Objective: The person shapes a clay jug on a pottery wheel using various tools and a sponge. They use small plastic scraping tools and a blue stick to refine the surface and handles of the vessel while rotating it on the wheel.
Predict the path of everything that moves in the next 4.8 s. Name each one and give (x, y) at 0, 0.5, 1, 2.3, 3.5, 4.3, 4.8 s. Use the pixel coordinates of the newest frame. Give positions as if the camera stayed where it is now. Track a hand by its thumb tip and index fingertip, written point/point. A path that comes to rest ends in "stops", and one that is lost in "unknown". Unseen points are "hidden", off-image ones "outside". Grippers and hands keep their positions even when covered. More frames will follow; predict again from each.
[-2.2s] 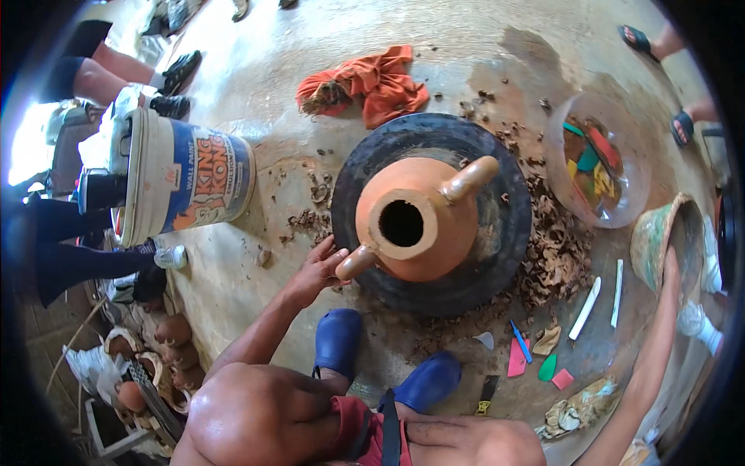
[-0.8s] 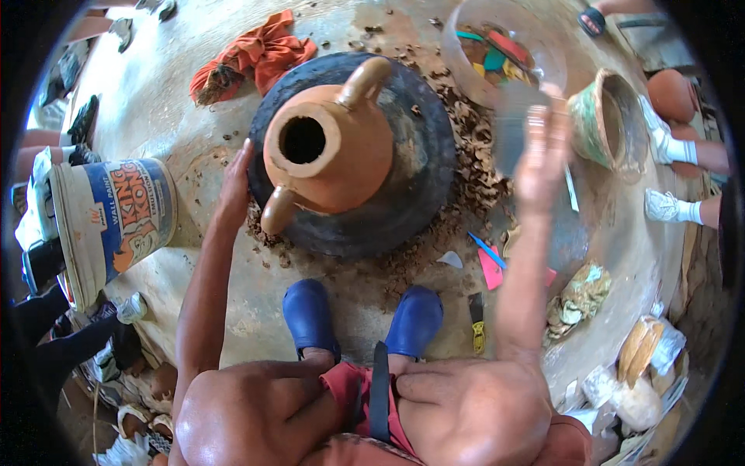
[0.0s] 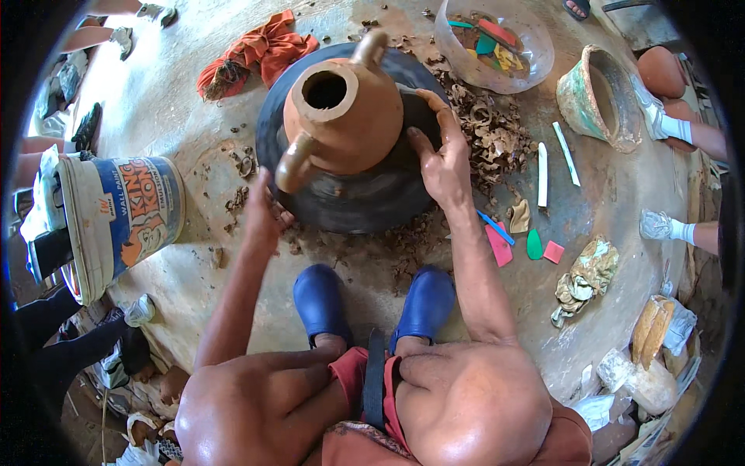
thin dark gray sponge: (417, 121) (414, 127) (420, 143) (397, 141) (356, 94) (389, 115) (417, 167)
left hand: (260, 173)/(279, 176) (291, 191)/(309, 199) (304, 197)/(320, 202) (322, 213)/(339, 222) (300, 193)/(319, 201) (278, 179)/(284, 176) (283, 181)/(286, 177)
right hand: (407, 132)/(413, 93) (397, 143)/(424, 100) (405, 146)/(426, 110) (393, 146)/(416, 103) (397, 101)/(348, 53) (405, 122)/(388, 61) (423, 186)/(399, 161)

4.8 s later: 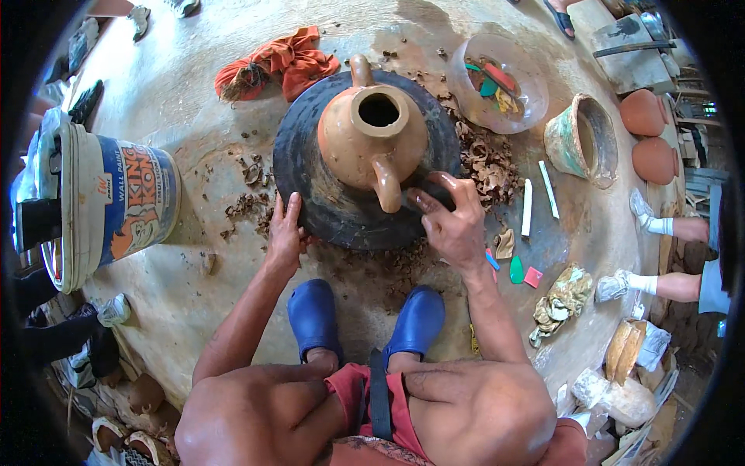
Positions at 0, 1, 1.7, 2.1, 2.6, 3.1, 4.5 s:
two-handled clay jug: (372, 135) (364, 140) (363, 142) (355, 144) (357, 143) (357, 143) (351, 141)
thin dark gray sponge: (433, 193) (405, 213) (396, 203) (544, 270) (546, 258) stops
green plastic scraper: (516, 269) (516, 269) (516, 269) (516, 269) (516, 269) (517, 269) (524, 249)
left hand: (294, 193)/(294, 190) (282, 195)/(296, 200) (323, 231)/(339, 238) (264, 200)/(275, 199) (262, 205)/(274, 204) (272, 202)/(282, 203) (258, 182)/(272, 183)
right hand: (433, 211)/(419, 186) (402, 223)/(383, 206) (396, 233)/(390, 206) (536, 276)/(552, 261) (498, 279)/(507, 272) (491, 265)/(500, 256) (520, 251)/(524, 242)

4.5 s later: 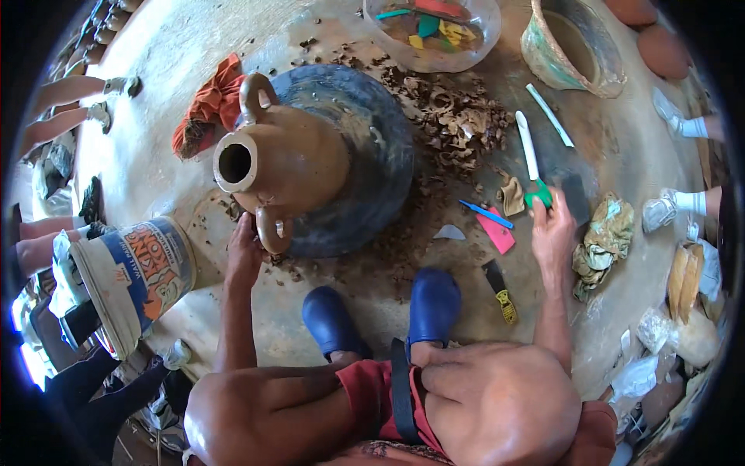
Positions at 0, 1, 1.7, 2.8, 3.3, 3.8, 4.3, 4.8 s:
green plastic scraper: (539, 196) (356, 159) (359, 152) (352, 171) (366, 159) (379, 162) (347, 157) (439, 117)
left hand: (242, 218)/(258, 211) (265, 230)/(260, 226) (274, 233)/(300, 228) (242, 201)/(250, 192) (284, 226)/(307, 223) (252, 207)/(269, 200) (261, 220)/(276, 215) (260, 221)/(277, 217)
right hand: (534, 199)/(536, 187) (364, 175)/(357, 158) (375, 163)/(364, 147) (367, 177)/(358, 160) (376, 164)/(369, 150) (376, 174)/(378, 163) (352, 167)/(350, 150) (444, 121)/(450, 110)

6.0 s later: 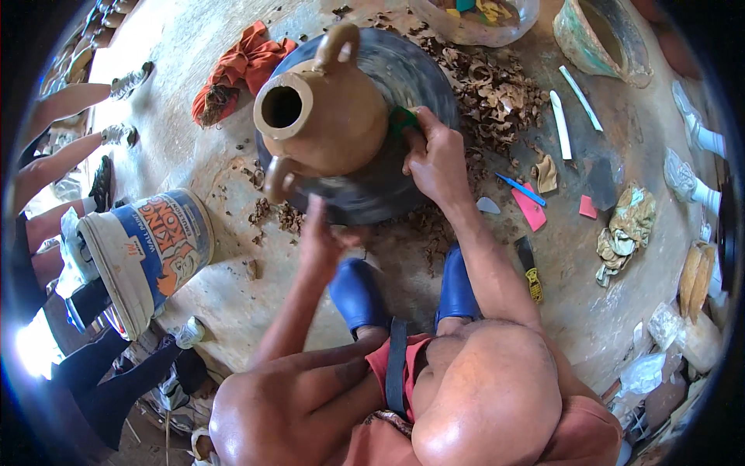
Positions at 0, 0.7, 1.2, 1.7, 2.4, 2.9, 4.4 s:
two-handled clay jug: (322, 116) (324, 106) (328, 112) (334, 106) (337, 110) (329, 108) (320, 114)
green plastic scraper: (402, 121) (395, 116) (397, 126) (398, 124) (398, 127) (398, 128) (412, 100)
left hand: (319, 198)/(341, 200) (266, 174)/(292, 169) (268, 175)/(292, 172) (277, 176)/(302, 171) (360, 212)/(388, 219) (360, 208)/(387, 218) (270, 166)/(287, 159)
right hand: (410, 133)/(399, 120) (405, 128)/(396, 117) (407, 145)/(398, 127) (407, 138)/(398, 122) (415, 144)/(405, 128) (408, 143)/(399, 127) (419, 114)/(412, 95)

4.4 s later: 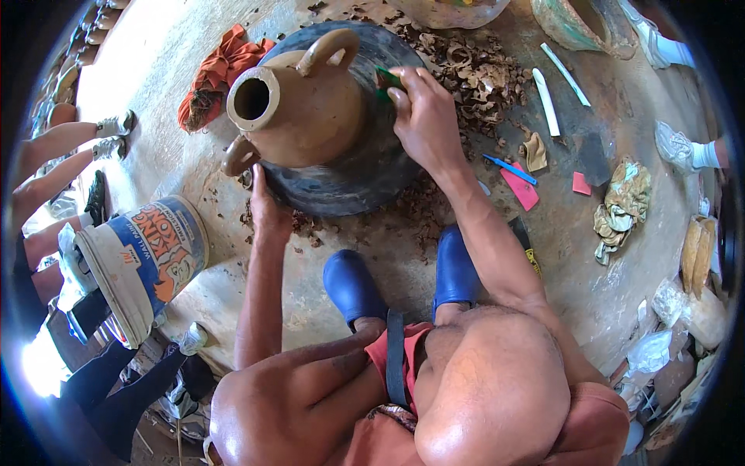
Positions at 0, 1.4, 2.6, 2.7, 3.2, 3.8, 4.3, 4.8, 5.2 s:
two-handled clay jug: (298, 108) (289, 110) (294, 109) (299, 110) (295, 103) (288, 106) (281, 112) (296, 110) (281, 113)
green plastic scraper: (387, 84) (363, 116) (367, 122) (369, 121) (362, 117) (378, 95) (349, 99) (367, 68) (307, 57)
left hand: (252, 165)/(269, 157) (281, 187)/(306, 182) (313, 196)/(340, 199) (262, 182)/(292, 176) (270, 184)/(292, 178) (248, 168)/(266, 159) (271, 180)/(290, 173) (243, 160)/(240, 146) (292, 162)/(237, 137)
right hand: (395, 97)/(386, 79) (381, 126)/(366, 108) (382, 137)/(369, 118) (381, 137)/(368, 117) (375, 131)/(367, 113) (386, 115)/(380, 92) (373, 102)/(364, 85) (364, 56)/(354, 41) (308, 39)/(286, 31)

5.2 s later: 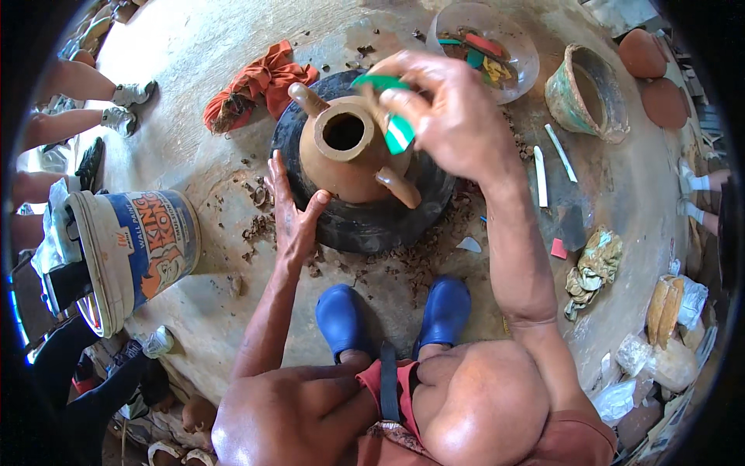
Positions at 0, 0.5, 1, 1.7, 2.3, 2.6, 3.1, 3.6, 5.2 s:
green plastic scraper: (390, 108) (371, 111) (397, 112) (383, 138) (392, 133) (402, 136) (417, 170) (415, 173) (393, 95)
left hand: (331, 193)/(275, 153) (341, 208)/(281, 157) (325, 206)/(274, 152) (334, 207)/(275, 164) (346, 213)/(283, 182) (346, 216)/(286, 185) unknown
right hand: (398, 94)/(378, 78) (379, 104)/(360, 93) (399, 110)/(382, 96) (395, 118)/(387, 105) (400, 116)/(393, 105) (421, 151)/(410, 135) (420, 187)/(413, 181) (420, 192)/(411, 187) (414, 103)/(402, 89)

